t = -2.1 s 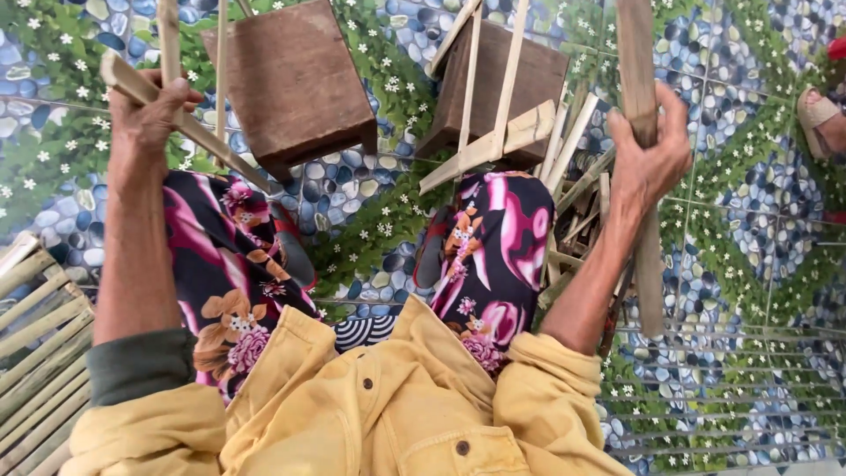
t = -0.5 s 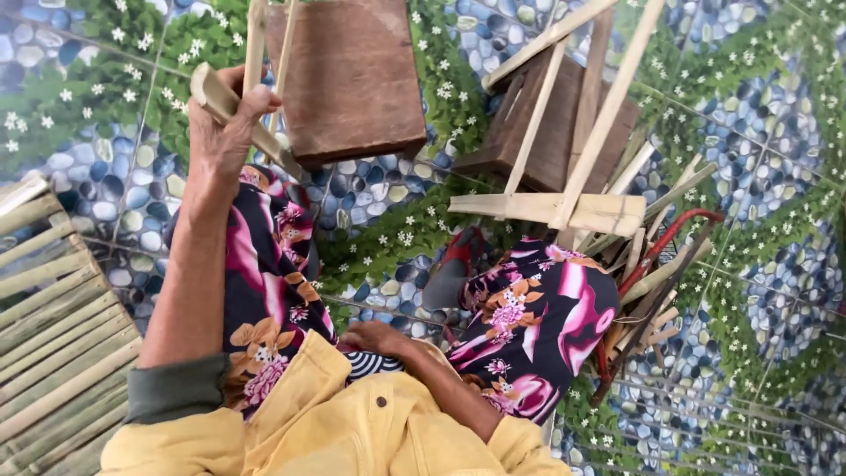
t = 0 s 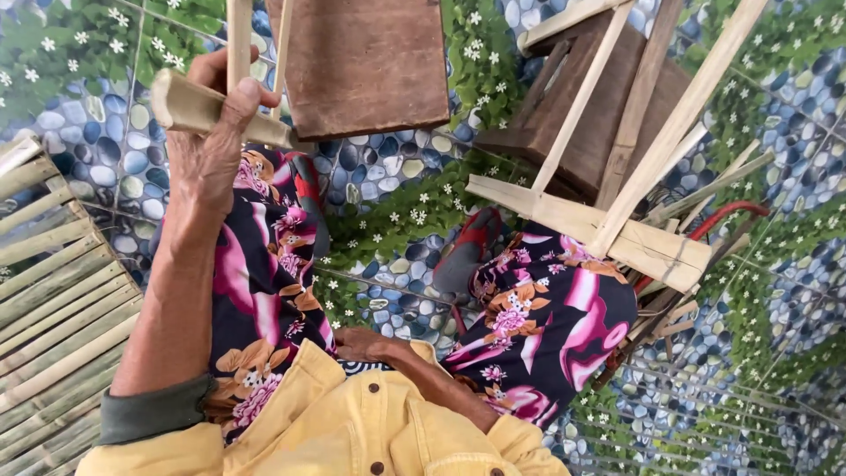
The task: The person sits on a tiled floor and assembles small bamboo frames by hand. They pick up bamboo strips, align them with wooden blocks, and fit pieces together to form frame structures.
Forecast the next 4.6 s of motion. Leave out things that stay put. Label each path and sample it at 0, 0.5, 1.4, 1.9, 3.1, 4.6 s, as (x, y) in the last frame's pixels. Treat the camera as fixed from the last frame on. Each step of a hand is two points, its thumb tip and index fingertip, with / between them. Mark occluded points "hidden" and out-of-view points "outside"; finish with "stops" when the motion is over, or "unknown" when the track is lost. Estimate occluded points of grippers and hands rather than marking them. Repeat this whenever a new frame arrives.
greenish bamboo frame: (246, 73) (278, 166) (261, 89) (256, 101) (252, 81) (244, 88)
pale bamboo frame: (628, 119) (628, 119) (628, 119) (628, 119) (627, 150) (650, 145)
left hand: (253, 84)/(249, 54) (273, 112)/(258, 115) (280, 117)/(283, 110) (274, 118)/(261, 69) (257, 101)/(252, 64) (250, 104)/(235, 61)
right hand: (323, 351)/(330, 354) (320, 355)/(334, 353) (330, 331)/(326, 320) (479, 255)/(496, 247) (577, 218)/(582, 200) (599, 207)/(617, 206)

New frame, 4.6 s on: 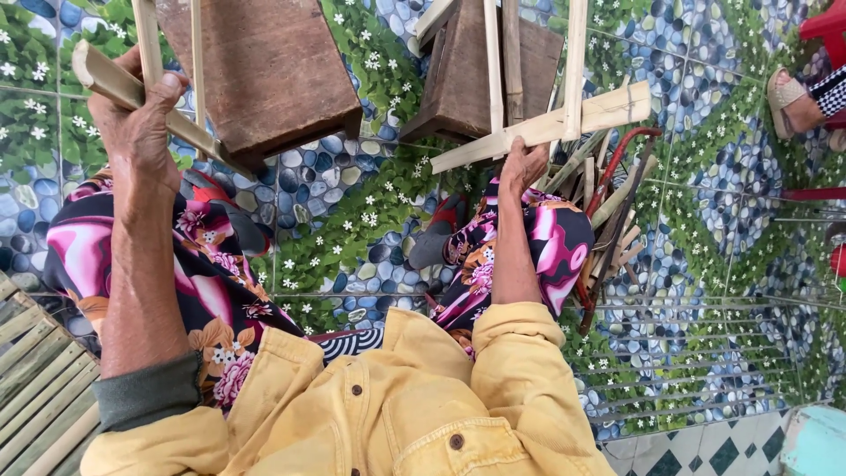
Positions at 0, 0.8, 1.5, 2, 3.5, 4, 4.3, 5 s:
pale bamboo frame: (534, 63) (473, 68) (508, 70) (513, 76) (514, 51) stops
left hand: (173, 75)/(151, 45) (173, 74)/(160, 45) (169, 73)/(149, 44) (168, 72)/(149, 42) (166, 65)/(144, 34) (179, 80)/(170, 49) (130, 54)/(162, 37) (127, 54)/(141, 33)
right hand: (519, 138)/(534, 134) (473, 146)/(467, 141) (486, 143)/(493, 128) (492, 149)/(499, 127) (413, 211)/(413, 188) (364, 292)/(347, 265) stops

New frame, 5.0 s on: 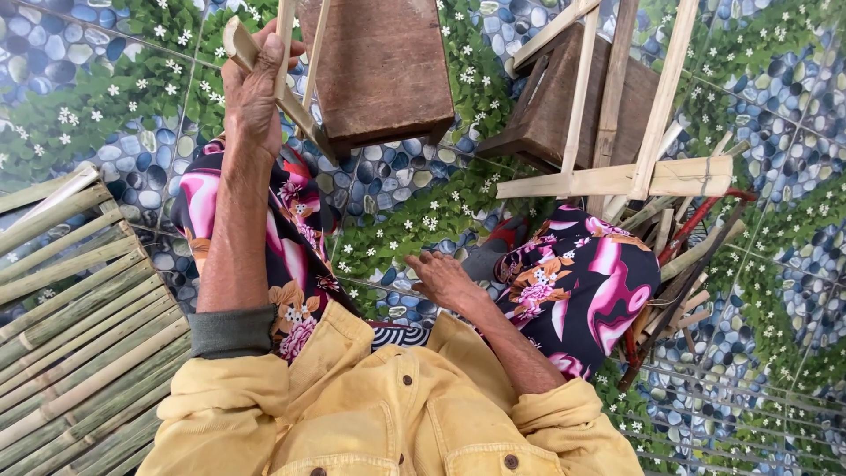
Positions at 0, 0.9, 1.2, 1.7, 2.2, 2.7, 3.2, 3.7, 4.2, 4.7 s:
greenish bamboo frame: (288, 46) (285, 48) (284, 48) (278, 57) (265, 57) (299, 53) (355, 42) (379, 46) (360, 26) (376, 28)
left hand: (275, 38)/(285, 22) (272, 41)/(280, 20) (275, 37)/(278, 10) (209, 39)/(288, 17) (219, 28)/(262, 21) (260, 43)/(312, 62) (375, 92)/(360, 36) (347, 54)/(346, 23) (375, 85)/(368, 44) (354, 74)/(369, 42)
right hand: (414, 286)/(405, 258) (416, 285)/(405, 255) (415, 283)/(406, 255) (390, 256)/(384, 228) (393, 266)/(387, 242) (399, 261)/(390, 235) (347, 131)/(373, 81) (424, 73)/(424, 52) (455, 36)/(455, 25) (473, 41)/(463, 34)

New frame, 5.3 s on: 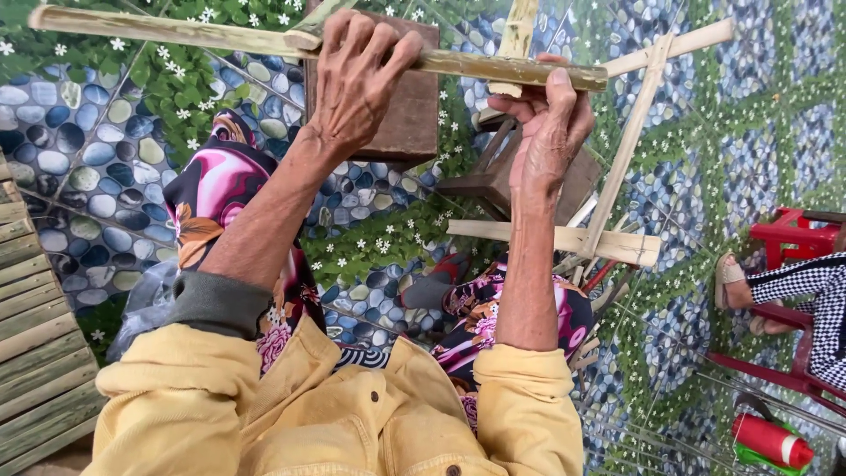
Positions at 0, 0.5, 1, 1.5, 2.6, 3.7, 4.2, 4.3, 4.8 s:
greenish bamboo frame: (416, 40) (420, 42) (416, 63) (417, 61) (391, 38) (304, 50) (326, 40) (329, 38) (340, 28)
left hand: (397, 41)/(411, 38) (382, 35)/(399, 38) (397, 67)/(410, 64) (396, 65)/(408, 61) (366, 62)/(386, 48) (274, 26)/(296, 3) (329, 50)/(358, 29) (332, 54)/(361, 32) (356, 60)/(385, 45)
right hand: (559, 79)/(540, 64) (547, 80)/(523, 70) (544, 122)/(516, 107) (549, 125)/(521, 103) (495, 96)/(477, 84) (332, 145)/(341, 130) (656, 282)/(677, 279) (659, 282)/(688, 281) (605, 255)/(632, 253)

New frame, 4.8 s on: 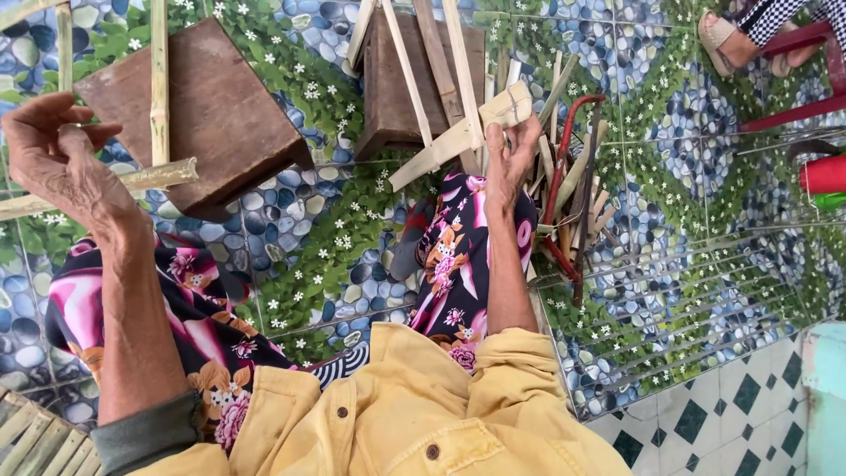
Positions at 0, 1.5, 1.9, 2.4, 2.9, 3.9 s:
wide brown bamboo slat: (439, 66) (439, 66) (439, 66) (464, 83) (636, 102) (266, 113)
left hand: (61, 135)/(70, 102) (81, 123)/(96, 106) (92, 130)/(103, 113) (106, 128)/(119, 115) (123, 125)/(118, 104) (275, 145)/(278, 126)
right hand: (494, 130)/(528, 108) (558, 131)/(553, 106) (488, 176)/(491, 163) (479, 170)/(489, 166) (565, 189)/(582, 178) (318, 222)/(321, 204)

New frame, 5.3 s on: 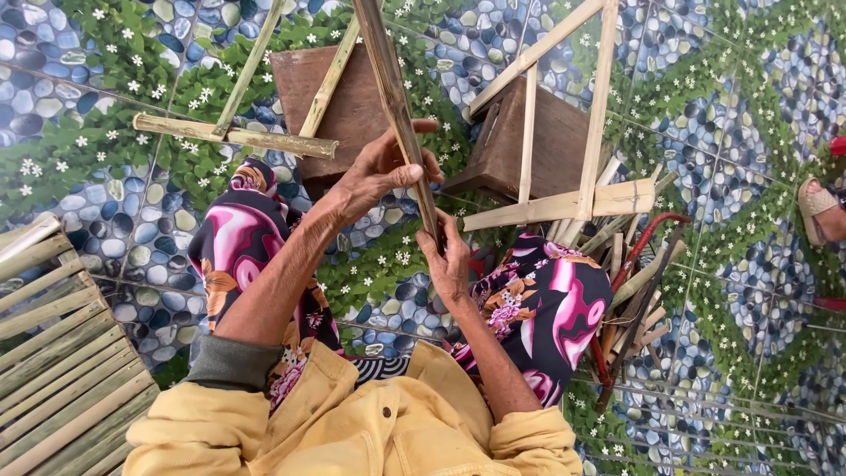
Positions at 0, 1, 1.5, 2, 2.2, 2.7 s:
wide brown bamboo slat: (394, 106) (478, 161) (398, 88) (330, 96) (350, 102) (376, 126)
left hand: (426, 171)/(438, 120) (443, 226)/(433, 212) (420, 203)/(420, 182) (375, 147)/(366, 125) (388, 162)/(380, 133) (418, 167)/(395, 148)
right hand: (419, 232)/(430, 209) (441, 228)/(451, 199) (478, 217)/(477, 210) (549, 219)/(583, 228) (538, 225)/(565, 228) (414, 234)/(425, 202)

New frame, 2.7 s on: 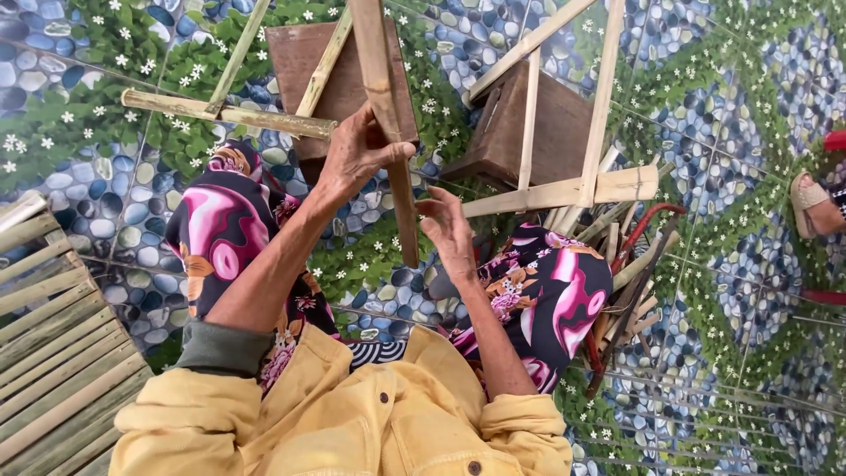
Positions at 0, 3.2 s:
wide brown bamboo slat: (383, 106) (376, 166)
left hand: (423, 151)/(399, 130) (376, 130)/(387, 114)
right hand: (417, 220)/(428, 188) (470, 333)/(468, 337)

